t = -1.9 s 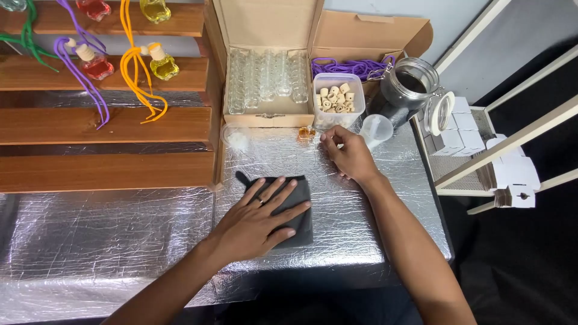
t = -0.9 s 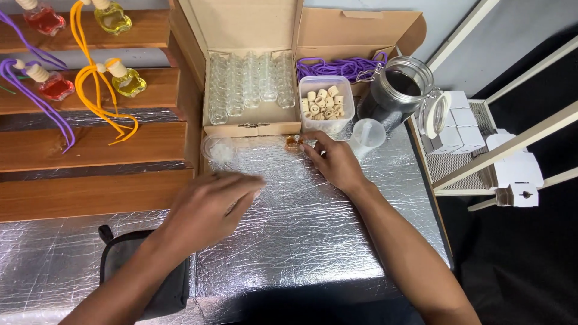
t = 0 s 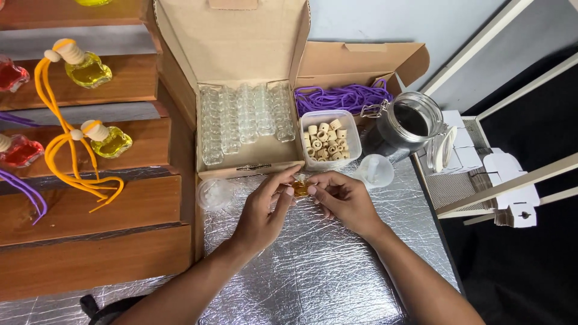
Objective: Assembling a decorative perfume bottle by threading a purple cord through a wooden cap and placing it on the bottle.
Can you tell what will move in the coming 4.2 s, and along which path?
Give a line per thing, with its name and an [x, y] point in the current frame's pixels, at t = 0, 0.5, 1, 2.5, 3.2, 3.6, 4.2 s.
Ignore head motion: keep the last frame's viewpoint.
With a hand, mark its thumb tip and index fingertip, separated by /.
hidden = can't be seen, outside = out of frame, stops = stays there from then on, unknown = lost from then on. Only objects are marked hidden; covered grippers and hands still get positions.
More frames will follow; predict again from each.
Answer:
small glass bottle of amber perfume: [300, 188] [305, 192] [303, 191] [306, 194] [298, 192] [309, 232] [308, 234]
left hand: [291, 191]/[301, 167] [296, 194]/[309, 170] [293, 192]/[308, 168] [298, 196]/[303, 174] [292, 194]/[300, 170] [305, 232]/[324, 218] [302, 231]/[317, 221]
right hand: [312, 191]/[309, 183] [317, 192]/[313, 187] [314, 192]/[310, 181] [312, 209]/[309, 179] [313, 192]/[307, 181] stops

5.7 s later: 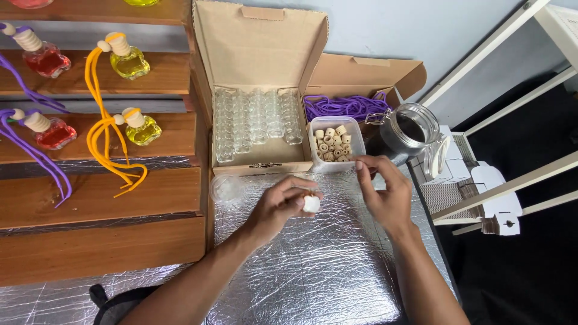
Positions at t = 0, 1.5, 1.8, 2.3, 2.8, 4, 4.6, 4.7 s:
small glass bottle of amber perfume: [311, 203] [314, 196] [310, 189] [311, 193] [307, 189] [308, 190] [316, 205] [318, 213]
wooden bottle cap: hidden hidden hidden [344, 154] [342, 172] [342, 176] [346, 169] [349, 167]
left hand: [306, 199]/[316, 185] [310, 197]/[316, 183] [305, 188]/[310, 174] [307, 192]/[313, 178] [304, 189]/[307, 173] [303, 188]/[312, 171] [310, 203]/[323, 192] [314, 210]/[326, 200]
right hand: [358, 162]/[353, 157] [342, 131]/[346, 131] [347, 132]/[346, 133] [340, 167]/[341, 147] [343, 182]/[340, 167] [337, 187]/[346, 159] [347, 178]/[347, 159] [352, 176]/[351, 156]

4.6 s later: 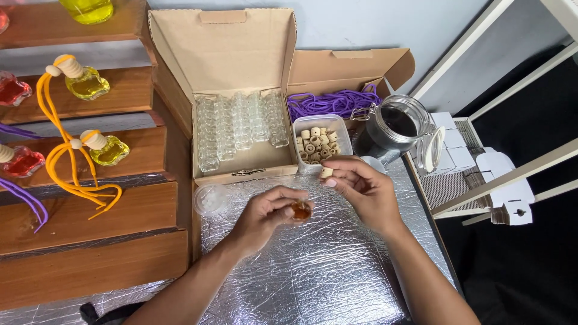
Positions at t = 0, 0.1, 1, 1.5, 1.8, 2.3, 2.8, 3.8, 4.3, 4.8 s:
small glass bottle of amber perfume: [301, 210] [303, 219] [294, 199] [295, 203] [286, 192] [294, 201] [290, 202] [285, 199] [275, 190] [275, 192]
wooden bottle cap: [326, 172] [329, 170] [331, 169] [326, 176] [322, 188] [316, 191] [310, 196] stops
left hand: [294, 209]/[307, 196] [298, 216]/[311, 205] [288, 199]/[297, 182] [292, 203]/[302, 186] [279, 193]/[285, 175] [286, 201]/[295, 187] [283, 202]/[292, 185] [279, 200]/[287, 181] [268, 193]/[274, 173] [266, 194]/[274, 175]
right hand: [327, 182]/[326, 162] [332, 179]/[330, 158] [336, 170]/[326, 156] [327, 185]/[328, 171] [320, 199]/[317, 184] [317, 195]/[307, 179] [313, 205]/[306, 194] [311, 211]/[308, 195] [316, 204]/[312, 183] [321, 106]/[320, 104]

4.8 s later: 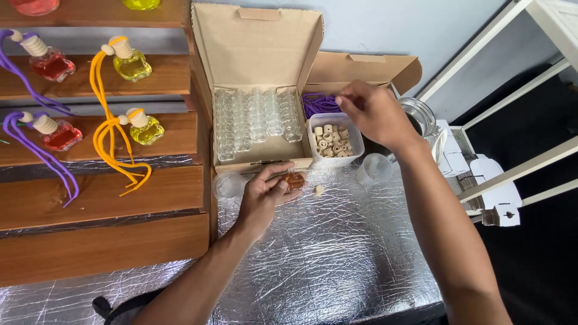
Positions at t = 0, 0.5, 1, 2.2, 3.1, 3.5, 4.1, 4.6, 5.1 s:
small glass bottle of amber perfume: [294, 181] [303, 193] [302, 189] [296, 178] [294, 179] [302, 184] [304, 187] [304, 183] [295, 177]
purple cord: hidden hidden hidden [322, 171] [315, 213] stops
left hand: [286, 183]/[293, 166] [296, 189]/[305, 173] [296, 190]/[302, 173] [296, 180]/[296, 163] [289, 178]/[293, 162] [298, 183]/[306, 168] [301, 186]/[309, 171] [298, 185]/[304, 167] [293, 182]/[292, 163]
right hand: [342, 103]/[340, 101] [312, 107]/[309, 106] [319, 106]/[320, 110] [319, 273]/[313, 270] [334, 199]/[330, 195] stops

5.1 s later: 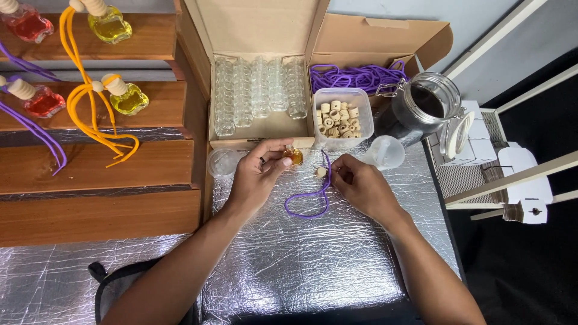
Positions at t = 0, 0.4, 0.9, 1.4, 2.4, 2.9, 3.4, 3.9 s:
wooden bottle cap: [321, 172] [321, 172] [321, 172] [318, 172] [313, 171] [311, 168] [309, 170] [310, 172]
purple cord: [312, 194] [312, 194] [314, 194] [325, 203] [314, 191] stops
left hand: [289, 163]/[290, 142] [288, 165]/[297, 152] [292, 169]/[304, 157] [302, 197]/[332, 174] [306, 178]/[311, 163] [311, 183]/[313, 161] [303, 176]/[307, 161] [305, 175]/[309, 161]
right hand: [333, 179]/[331, 174] [334, 180]/[329, 174] [334, 181]/[331, 174] [336, 186]/[335, 180] [334, 165]/[329, 160] [330, 165]/[326, 160] [327, 167]/[324, 163] [324, 169]/[321, 165]

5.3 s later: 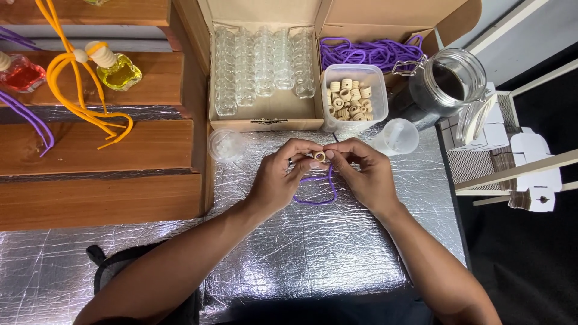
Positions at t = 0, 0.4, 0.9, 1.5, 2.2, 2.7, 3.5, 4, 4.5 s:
right hand: [328, 154]/[327, 148] [326, 153]/[324, 149] [324, 158]/[323, 146] [327, 155]/[326, 147] [326, 161]/[328, 154] [328, 159]/[328, 153] [328, 155]/[333, 135] [331, 160]/[327, 139] [330, 162]/[328, 144]

